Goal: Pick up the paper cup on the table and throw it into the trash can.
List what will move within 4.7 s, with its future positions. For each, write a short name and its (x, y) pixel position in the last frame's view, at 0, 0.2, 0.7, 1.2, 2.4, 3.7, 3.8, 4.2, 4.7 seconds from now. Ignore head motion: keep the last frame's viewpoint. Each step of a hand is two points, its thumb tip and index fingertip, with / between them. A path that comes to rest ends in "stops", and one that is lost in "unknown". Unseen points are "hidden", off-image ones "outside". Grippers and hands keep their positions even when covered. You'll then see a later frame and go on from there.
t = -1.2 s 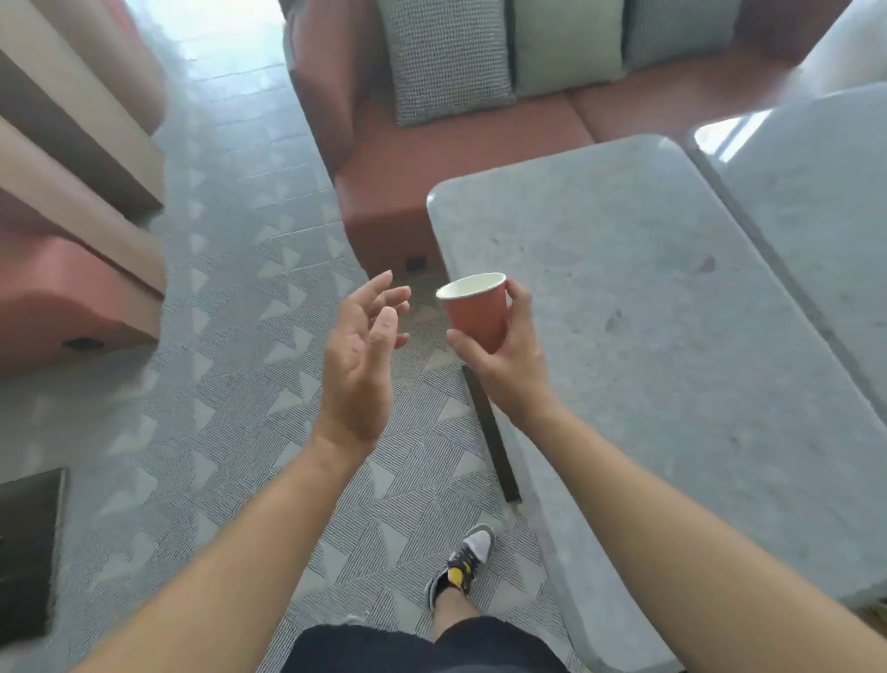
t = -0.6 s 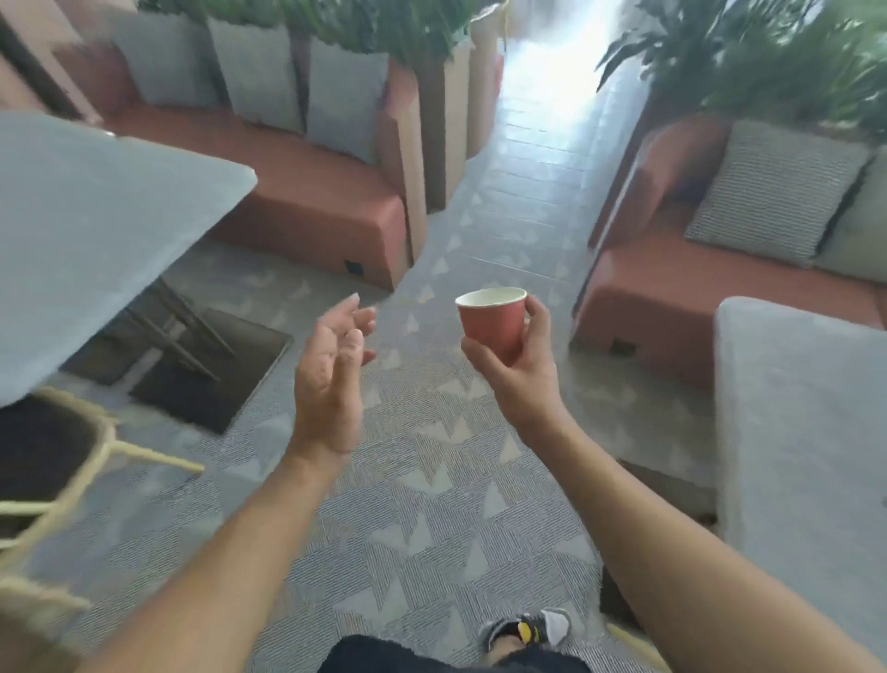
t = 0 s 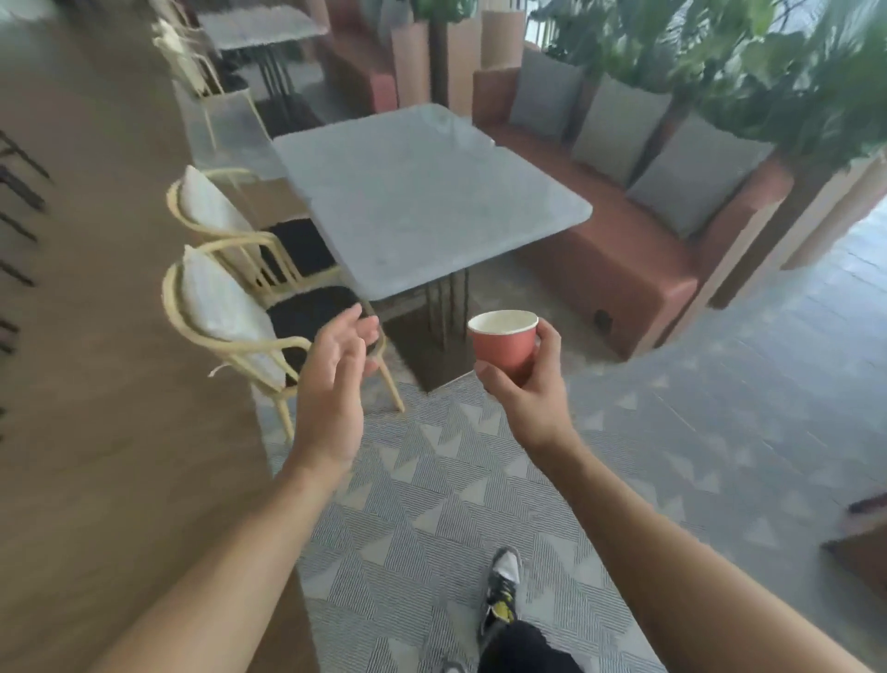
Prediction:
red paper cup: (504, 344) (406, 312) (221, 234) (85, 233) outside outside outside outside outside
left hand: (353, 331)/(358, 303) (243, 320)/(250, 296) (87, 267)/(84, 258) outside outside outside outside outside outside
right hand: (479, 367)/(519, 322) (383, 335)/(416, 292) (205, 252)/(228, 221) (69, 248)/(90, 222) outside outside outside outside outside

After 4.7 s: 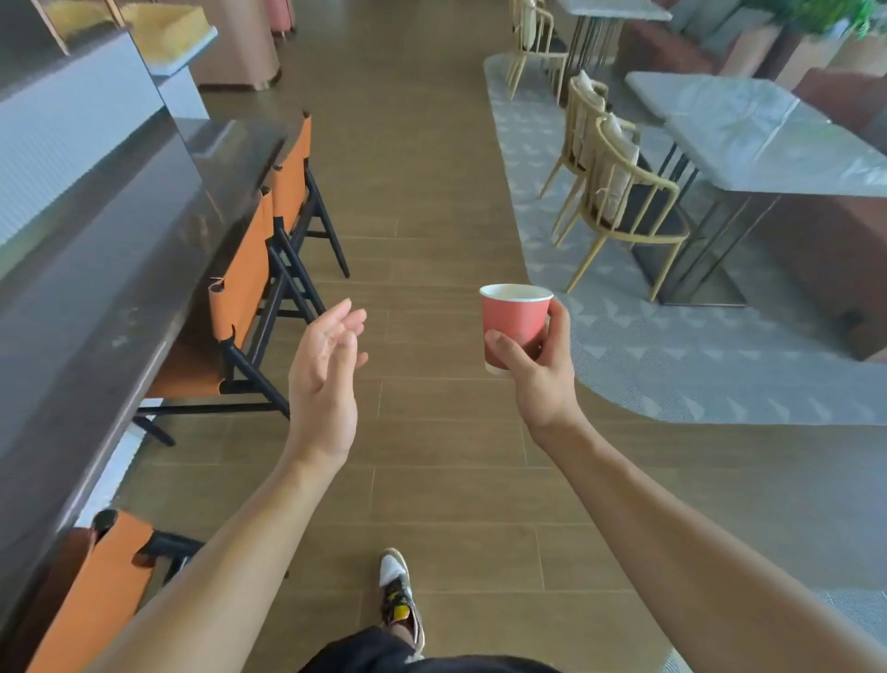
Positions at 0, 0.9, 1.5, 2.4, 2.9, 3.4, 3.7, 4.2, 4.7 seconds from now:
red paper cup: (514, 323) (469, 128) (448, 66) (375, 11) outside outside outside outside (225, 47)
left hand: (346, 327)/(350, 300) (374, 80)/(376, 74) (379, 30)/(379, 31) outside outside outside outside outside (226, 31)/(212, 38)
right hand: (494, 335)/(524, 299) (457, 111)/(482, 99) (437, 50)/(455, 41) outside outside outside outside outside (228, 31)/(216, 24)

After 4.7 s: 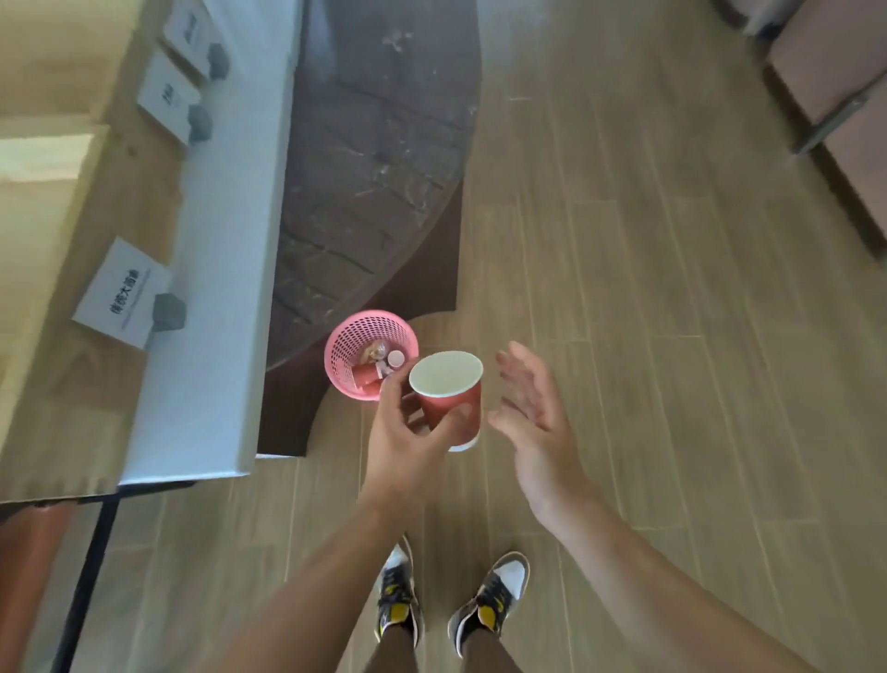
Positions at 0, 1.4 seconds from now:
red paper cup: (449, 397) (390, 371)
left hand: (464, 409)/(424, 358) (380, 358)/(346, 359)
right hand: (489, 412)/(504, 346) (478, 353)/(475, 349)

